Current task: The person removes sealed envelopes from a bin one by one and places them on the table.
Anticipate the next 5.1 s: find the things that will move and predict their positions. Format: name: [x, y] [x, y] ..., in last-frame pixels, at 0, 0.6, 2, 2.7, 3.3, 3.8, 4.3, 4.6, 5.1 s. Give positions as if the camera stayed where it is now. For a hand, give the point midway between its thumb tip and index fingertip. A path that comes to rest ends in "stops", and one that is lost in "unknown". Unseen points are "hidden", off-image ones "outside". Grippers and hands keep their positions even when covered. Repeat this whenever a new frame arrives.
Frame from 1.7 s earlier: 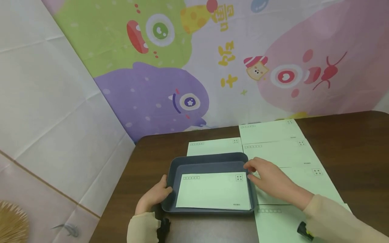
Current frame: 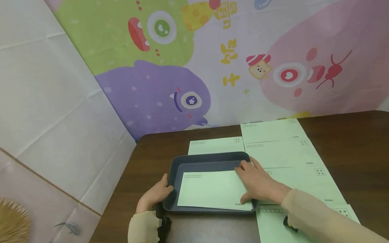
pale green envelope: [215, 190] [214, 193] [212, 188] [209, 193] [208, 197] [206, 196] [216, 183] [222, 180] [240, 165]
left hand: [168, 176] [169, 176] [170, 176] [176, 177] [169, 176] stops
right hand: [233, 183] [232, 185] [232, 171] [234, 181] [236, 195] [238, 193] [243, 179] [253, 174] [272, 166]

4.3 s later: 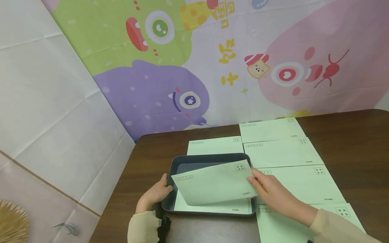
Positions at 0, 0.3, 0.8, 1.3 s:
pale green envelope: [215, 183] [221, 179] [239, 164] [266, 145]
right hand: [242, 178] [252, 173] [271, 165] [289, 144]

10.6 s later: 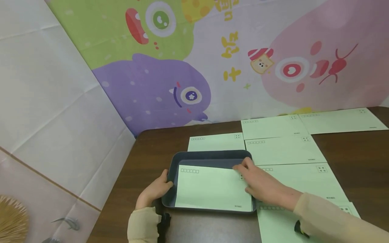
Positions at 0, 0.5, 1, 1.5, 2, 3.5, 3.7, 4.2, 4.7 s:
pale green envelope: [213, 188] [213, 188] [213, 191] [212, 193] [210, 194] [243, 168] [255, 163] [278, 151] [297, 143]
right hand: [236, 174] [236, 175] [239, 183] [237, 193] [236, 194] [276, 165] [285, 160] [307, 153] [331, 148]

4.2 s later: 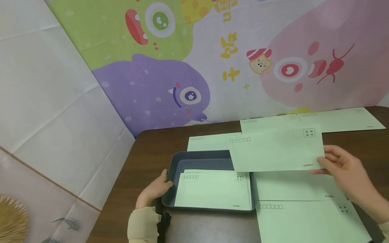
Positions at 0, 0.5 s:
pale green envelope: [277, 150] [295, 143]
right hand: [305, 152] [329, 146]

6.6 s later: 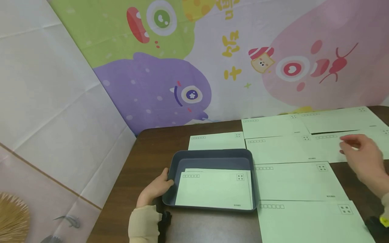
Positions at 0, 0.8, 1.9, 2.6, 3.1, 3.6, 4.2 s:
pale green envelope: [213, 190] [213, 190] [213, 190] [214, 187] [215, 185] [214, 186] [217, 175]
right hand: [332, 138] [242, 167] [234, 179] [234, 176] [234, 171] [235, 171] [238, 163]

